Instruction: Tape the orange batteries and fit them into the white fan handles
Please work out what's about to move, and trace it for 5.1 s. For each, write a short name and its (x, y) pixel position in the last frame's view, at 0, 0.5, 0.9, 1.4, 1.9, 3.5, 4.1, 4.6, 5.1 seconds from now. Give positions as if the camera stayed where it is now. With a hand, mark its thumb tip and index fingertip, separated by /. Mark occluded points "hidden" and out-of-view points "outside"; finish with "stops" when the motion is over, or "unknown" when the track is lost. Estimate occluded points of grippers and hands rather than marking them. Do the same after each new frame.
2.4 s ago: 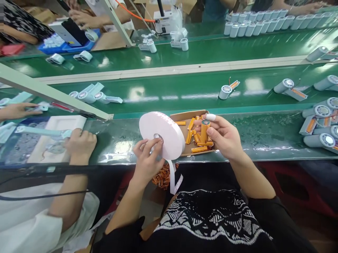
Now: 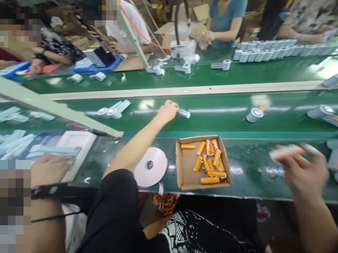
white foam tape roll: (151, 166) (151, 166) (151, 166) (151, 166) (150, 165) hidden (147, 170) (151, 178) (173, 183)
orange battery: (289, 153) (226, 122) (223, 124) (222, 128) (217, 140) stops
orange battery: (187, 146) (187, 146) (187, 146) (187, 146) (187, 146) (187, 146) (185, 148) (190, 165) (219, 161)
white fan handle: (181, 112) (215, 126) (217, 125) (215, 124) (211, 142) stops
left hand: (177, 113)/(177, 115) (205, 121)/(208, 123) (211, 119)/(212, 120) (215, 114)/(211, 115) (152, 186)/(153, 169) unknown
right hand: (280, 151)/(297, 148) (218, 124)/(218, 118) (221, 127)/(219, 121) (218, 124)/(222, 119) (262, 169)/(260, 178) (167, 233)/(176, 236) (188, 150)/(188, 150) (190, 171)/(188, 159) (214, 160)/(214, 143)

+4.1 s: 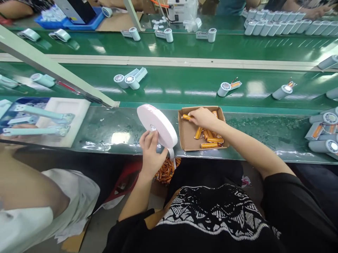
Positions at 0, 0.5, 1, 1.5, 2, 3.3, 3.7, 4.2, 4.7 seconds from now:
white foam tape roll: (157, 126) (165, 126) (189, 121) (151, 129) (150, 132) stops
orange battery: (187, 118) (196, 126) (224, 121) (287, 118) (299, 156) (216, 91) (218, 91) (221, 90) hidden
white fan handle: (135, 78) (135, 78) (135, 78) (135, 78) (152, 69) (212, 90) (214, 90) (218, 91) (220, 90)
left hand: (162, 145)/(158, 130) (160, 146)/(170, 131) (186, 140)/(187, 125) (153, 147)/(150, 133) (157, 80)/(154, 75) (212, 88)/(208, 88) (214, 88)/(210, 87) (217, 87)/(213, 88) (217, 87)/(217, 88)
right hand: (191, 119)/(190, 120) (196, 130)/(193, 122) (220, 118)/(219, 107) (279, 123)/(298, 112) (290, 158)/(311, 151) (217, 95)/(213, 90) (211, 98)/(209, 97) (221, 92)/(216, 91) (215, 99)/(215, 96)

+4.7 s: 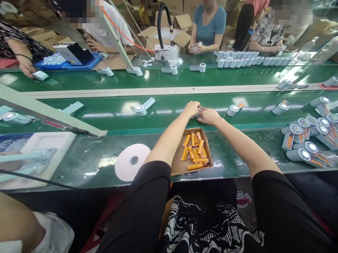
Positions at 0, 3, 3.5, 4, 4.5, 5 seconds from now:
white foam tape roll: (133, 162) hidden (166, 142) (168, 143) (170, 144) (173, 141)
orange battery: hidden hidden (198, 137) (204, 142) (203, 144) (202, 145)
white fan handle: (200, 112) (225, 115) stops
right hand: (198, 119)/(198, 117) (183, 158)/(184, 161) (199, 142)/(191, 133) (206, 142)/(201, 141) (204, 148)/(203, 140) (203, 150)/(199, 138)

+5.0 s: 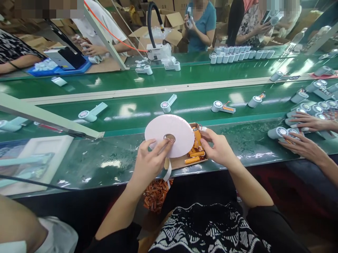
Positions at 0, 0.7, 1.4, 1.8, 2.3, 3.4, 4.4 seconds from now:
white foam tape roll: (170, 136) (184, 138) (121, 170) (121, 170) (121, 170) (121, 170) (128, 167)
orange battery: (198, 138) (239, 125) (251, 136) (268, 145) (225, 99) (196, 104) (202, 99)
white fan handle: (168, 104) (168, 104) (168, 104) (186, 97) (194, 104) (193, 105) (197, 102)
left hand: (160, 150)/(174, 139) (200, 157)/(192, 139) (151, 136)/(147, 128) (189, 104)/(182, 106) (190, 109)/(189, 111) (195, 104)/(195, 106) (131, 186)/(128, 167)
right hand: (199, 143)/(195, 131) (215, 131)/(221, 125) (255, 141)/(265, 135) (259, 153)/(265, 147) (218, 112)/(222, 108) (198, 110)/(197, 109) (227, 143)/(228, 155)

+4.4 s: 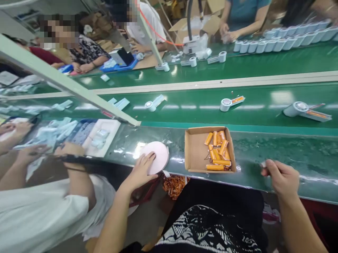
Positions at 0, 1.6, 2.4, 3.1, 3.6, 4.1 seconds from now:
white foam tape roll: (154, 157) (142, 151) (161, 150) (186, 149) (187, 147) (197, 153)
orange battery: hidden hidden (208, 143) (223, 149) (218, 154) (241, 147)

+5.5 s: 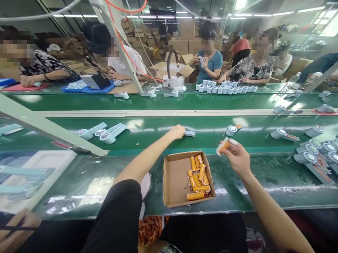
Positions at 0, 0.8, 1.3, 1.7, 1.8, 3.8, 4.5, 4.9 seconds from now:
white foam tape roll: (145, 185) (145, 185) (145, 185) (145, 185) (145, 185) (148, 178) (163, 179) (174, 178)
orange battery: (224, 147) (195, 129) (196, 134) (197, 133) (196, 134) (213, 135) stops
orange battery: hidden hidden hidden hidden hidden (201, 171) (194, 180) (217, 178)
white fan handle: (187, 133) (191, 134) (194, 135) (192, 134) (192, 133) (208, 136) stops
left hand: (181, 136)/(182, 136) (185, 136)/(187, 136) (188, 136)/(190, 136) (191, 134)/(192, 134) (192, 131)/(192, 133) (154, 202)/(147, 182) (152, 197)/(168, 186) (189, 201)/(182, 183)
right hand: (221, 150)/(226, 141) (196, 132)/(198, 128) (197, 137)/(197, 135) (199, 137)/(198, 134) (197, 138)/(195, 135) (202, 185)/(204, 188) (193, 187)/(195, 188) (208, 178)/(210, 162)

